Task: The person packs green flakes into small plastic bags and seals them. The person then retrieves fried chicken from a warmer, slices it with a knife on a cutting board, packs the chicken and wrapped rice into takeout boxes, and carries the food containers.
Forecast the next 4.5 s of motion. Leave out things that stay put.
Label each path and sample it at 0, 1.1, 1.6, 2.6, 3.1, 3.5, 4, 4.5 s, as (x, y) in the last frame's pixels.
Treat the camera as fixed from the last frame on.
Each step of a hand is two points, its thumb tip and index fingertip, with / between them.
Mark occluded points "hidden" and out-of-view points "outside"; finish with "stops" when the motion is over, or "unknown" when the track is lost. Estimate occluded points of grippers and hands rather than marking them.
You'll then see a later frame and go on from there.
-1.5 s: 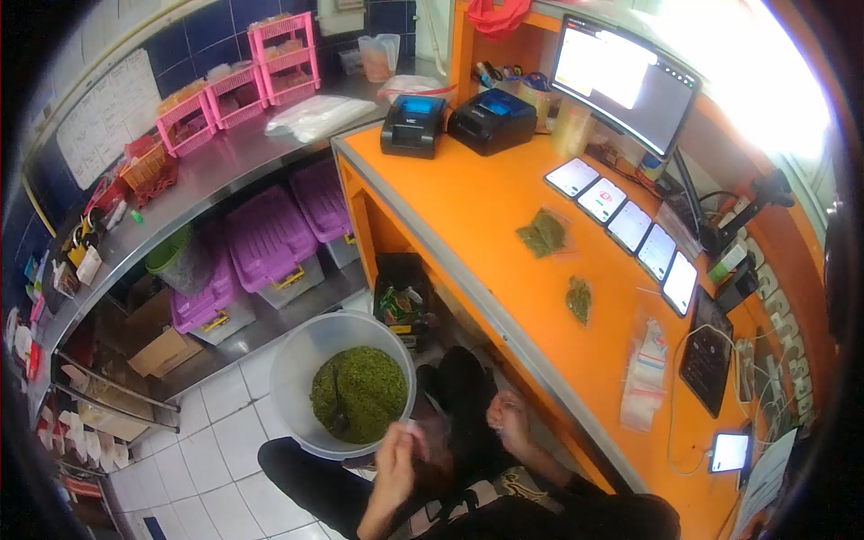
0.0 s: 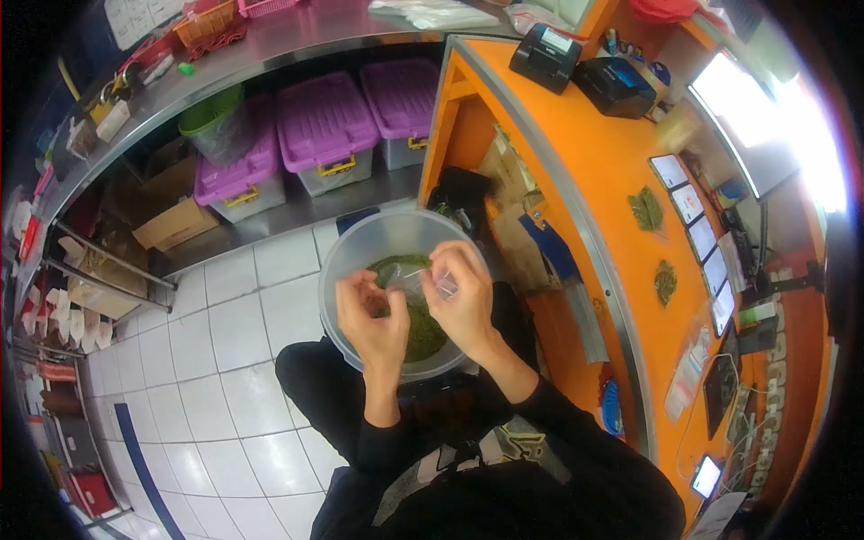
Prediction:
black spoon: hidden (374, 324) (373, 307) (425, 261) (430, 235) (413, 235) (427, 309) (427, 309)
small clear zip bag: (402, 281) (267, 260) (268, 266) (331, 283) (393, 282) (381, 275) (404, 283) (409, 278)
left hand: (394, 289)/(378, 277) (274, 265)/(262, 247) (269, 270)/(248, 253) (325, 275)/(310, 271) (402, 297)/(378, 253) (398, 282)/(363, 246) (390, 276)/(358, 248) (386, 266)/(385, 261)
right hand: (429, 279)/(430, 275) (377, 306)/(374, 304) (379, 289)/(377, 287) (435, 254)/(425, 253) (455, 229)/(447, 227) (437, 254)/(425, 246) (421, 273)/(420, 266) (423, 272)/(431, 248)

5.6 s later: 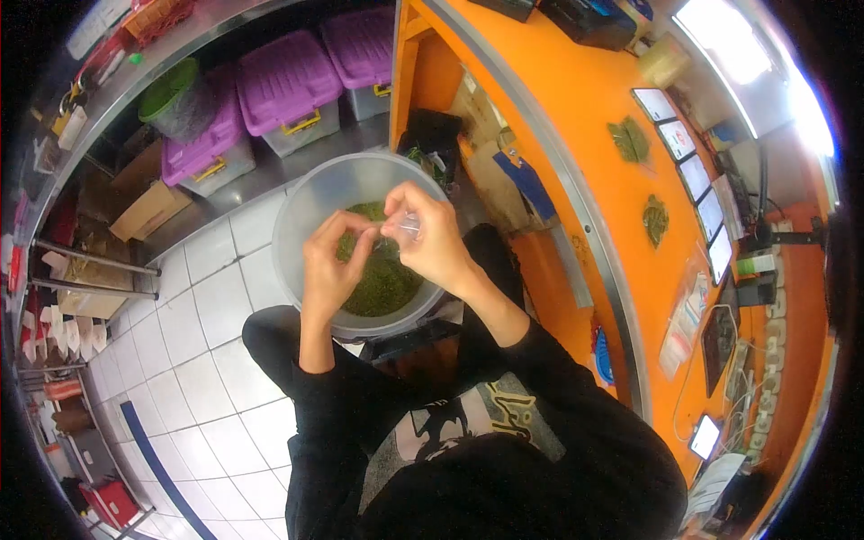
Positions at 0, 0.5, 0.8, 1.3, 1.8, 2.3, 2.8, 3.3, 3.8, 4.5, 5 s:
black spoon: (388, 260) (388, 260) (388, 260) (388, 260) (388, 260) (388, 260) (388, 260) (388, 260) (363, 250) (364, 236) (365, 224)
small clear zip bag: (386, 243) (642, 109) (623, 134) stops
small clear zip bag: hidden hidden (393, 237) (384, 244) (354, 229) (356, 236) (341, 219) (350, 232) (299, 248) (293, 237) (288, 242)
left hand: (367, 231)/(365, 225) (354, 228)/(348, 183) (359, 231)/(362, 208) (371, 247)/(369, 238) (354, 230)/(346, 230) (357, 237)/(348, 235) (336, 230)/(319, 215) (361, 249)/(352, 204) (291, 218)/(270, 208) (298, 223)/(282, 217) (286, 221)/(269, 218)
right hand: (386, 228)/(393, 212) (567, 165)/(543, 139) (392, 238)/(398, 195) (394, 235)/(388, 199) (354, 231)/(363, 219) (357, 228)/(361, 223) (370, 217)/(364, 214) (355, 235)/(352, 218) (396, 250)/(393, 244) (372, 239)/(373, 237) (382, 210)/(370, 211)

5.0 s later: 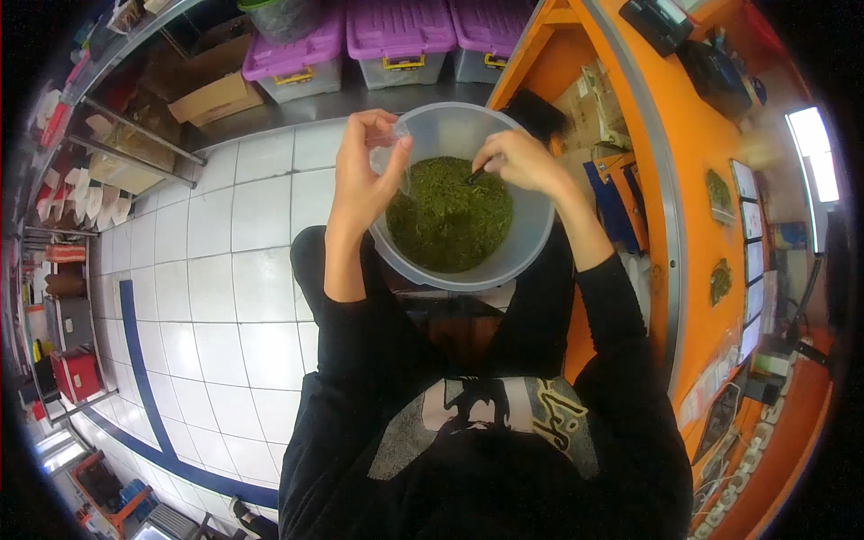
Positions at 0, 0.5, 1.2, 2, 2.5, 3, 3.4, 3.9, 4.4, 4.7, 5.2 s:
black spoon: (473, 177) (496, 124) (468, 167) (438, 214) stops
small clear zip bag: (401, 162) (443, 171) (447, 164) (416, 159) (464, 153) (454, 157) (451, 164) (461, 168) (470, 180) (484, 202) (699, 175)
left hand: (407, 140)/(389, 129) (453, 174)/(430, 128) (460, 168)/(437, 129) (406, 140)/(406, 123) (447, 168)/(442, 154) (432, 134)/(435, 131) (427, 134)/(432, 134) (447, 146)/(446, 140) (459, 160)/(459, 154) (456, 172)/(462, 167) (456, 146)/(465, 135)
right hand: (491, 170)/(478, 167) (529, 120)/(518, 117) (470, 165)/(465, 152) (441, 174)/(442, 167) (471, 130)/(473, 123) (474, 138)/(473, 143) (472, 147)/(471, 148) (475, 148)/(476, 147) (480, 160)/(485, 156) (491, 180)/(490, 179) (663, 190)/(624, 139)

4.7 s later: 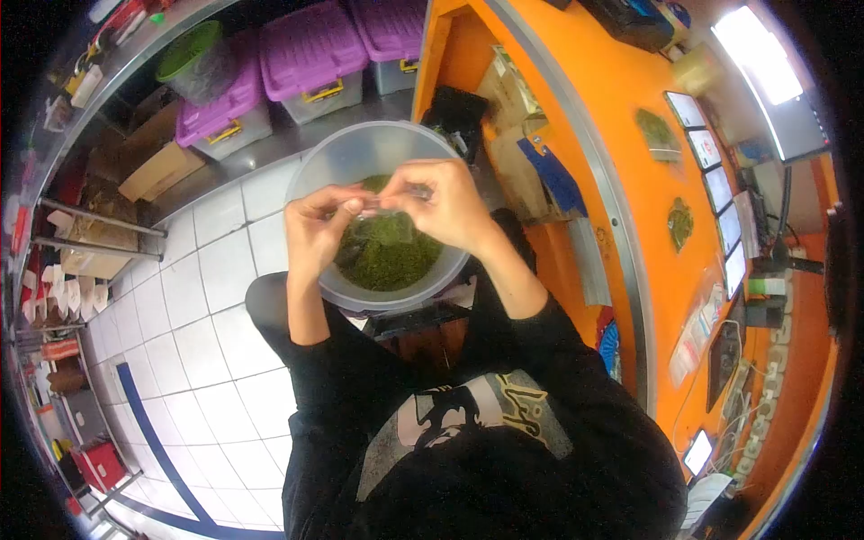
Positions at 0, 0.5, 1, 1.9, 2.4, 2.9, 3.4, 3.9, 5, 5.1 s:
black spoon: (352, 250) (352, 250) hidden hidden hidden hidden hidden hidden (378, 189) (382, 184)
small clear zip bag: (383, 221) (608, 119) hidden hidden hidden hidden (611, 120) stops
small clear zip bag: hidden (515, 173) (381, 196) (368, 189) (376, 180) (363, 186) (377, 199) (265, 181) (244, 189) (245, 189)
left hand: (357, 198)/(362, 191) (346, 174)/(357, 159) (384, 202)/(376, 184) (370, 211)/(359, 210) (360, 195)/(349, 195) (363, 214)/(344, 175) (376, 219)/(374, 169) (273, 174)/(249, 165) (267, 180)/(240, 172) (266, 181)/(240, 173)
right hand: (387, 197)/(386, 195) (570, 149)/(509, 110) (382, 201)/(390, 160) (381, 190)/(376, 182) (389, 172)/(389, 164) (391, 195)/(375, 185) (370, 204)/(367, 193) (387, 224)/(381, 221) (406, 175)/(392, 173) (414, 166)/(401, 164)

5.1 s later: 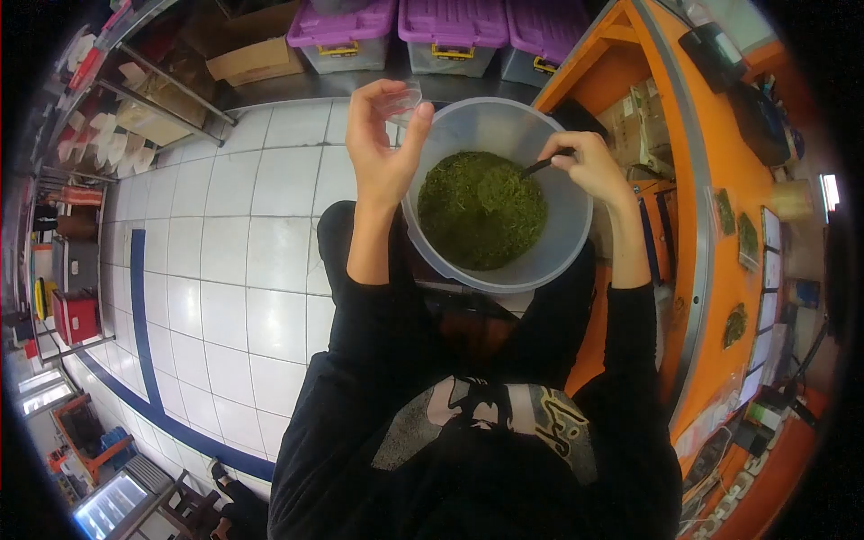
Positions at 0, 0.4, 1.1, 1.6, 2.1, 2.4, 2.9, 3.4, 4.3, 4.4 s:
black spoon: (529, 170) (554, 147) (521, 181) stops
small clear zip bag: (724, 213) (724, 213) (724, 213) (724, 213) (724, 213) (724, 213) (724, 213) (730, 222) (743, 249) (743, 249)
small clear zip bag: (402, 105) (464, 142) (481, 139) (513, 159) (524, 169) (540, 181) (606, 227) hidden hidden hidden
left hand: (432, 109)/(402, 87) (485, 154)/(471, 111) (511, 154)/(464, 99) (491, 135)/(469, 111) (506, 149)/(469, 116) (521, 166)/(488, 129) (603, 184)/(581, 141) (767, 226)/(769, 188) (681, 448)/(720, 429) (684, 449)/(723, 427)
right hand: (554, 167)/(544, 159) (598, 141)/(591, 135) (559, 152)/(550, 123) (549, 150)/(551, 135) (543, 159)/(552, 137) (543, 170)/(554, 145) (630, 218)/(642, 219) (699, 436)/(720, 435) (693, 450)/(705, 439) (695, 449)/(704, 440)

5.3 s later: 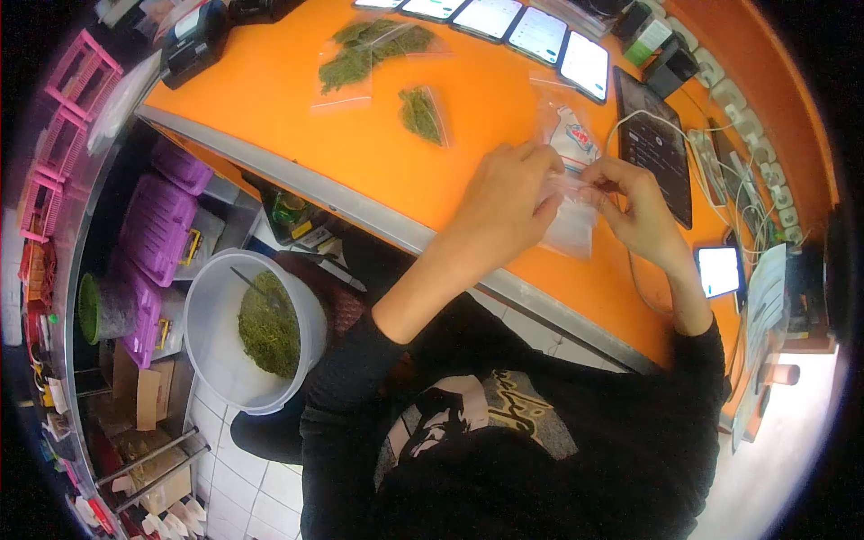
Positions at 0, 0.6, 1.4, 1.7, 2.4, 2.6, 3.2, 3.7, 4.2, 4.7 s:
stack of empty red-striped zip bags: (571, 196) (621, 182) (332, 304) (281, 310) (260, 309) (258, 315) (259, 339) (267, 329) (247, 326) (247, 326)
left hand: (555, 199)/(556, 167) (554, 196)/(552, 169) (331, 321)/(313, 299) (277, 338)/(268, 314) (254, 325)/(248, 313) (246, 335)/(228, 313) (252, 364)/(223, 339) (268, 350)/(263, 335) (253, 332)/(218, 315) (255, 338)/(206, 301)
right hand: (585, 199)/(588, 188) (647, 192)/(648, 172) (336, 299)/(341, 247) (292, 292)/(293, 250) (271, 293)/(261, 251) (276, 298)/(263, 252) (264, 324)/(255, 260) (264, 330)/(246, 258) (261, 319)/(240, 307) (251, 309)/(248, 299)

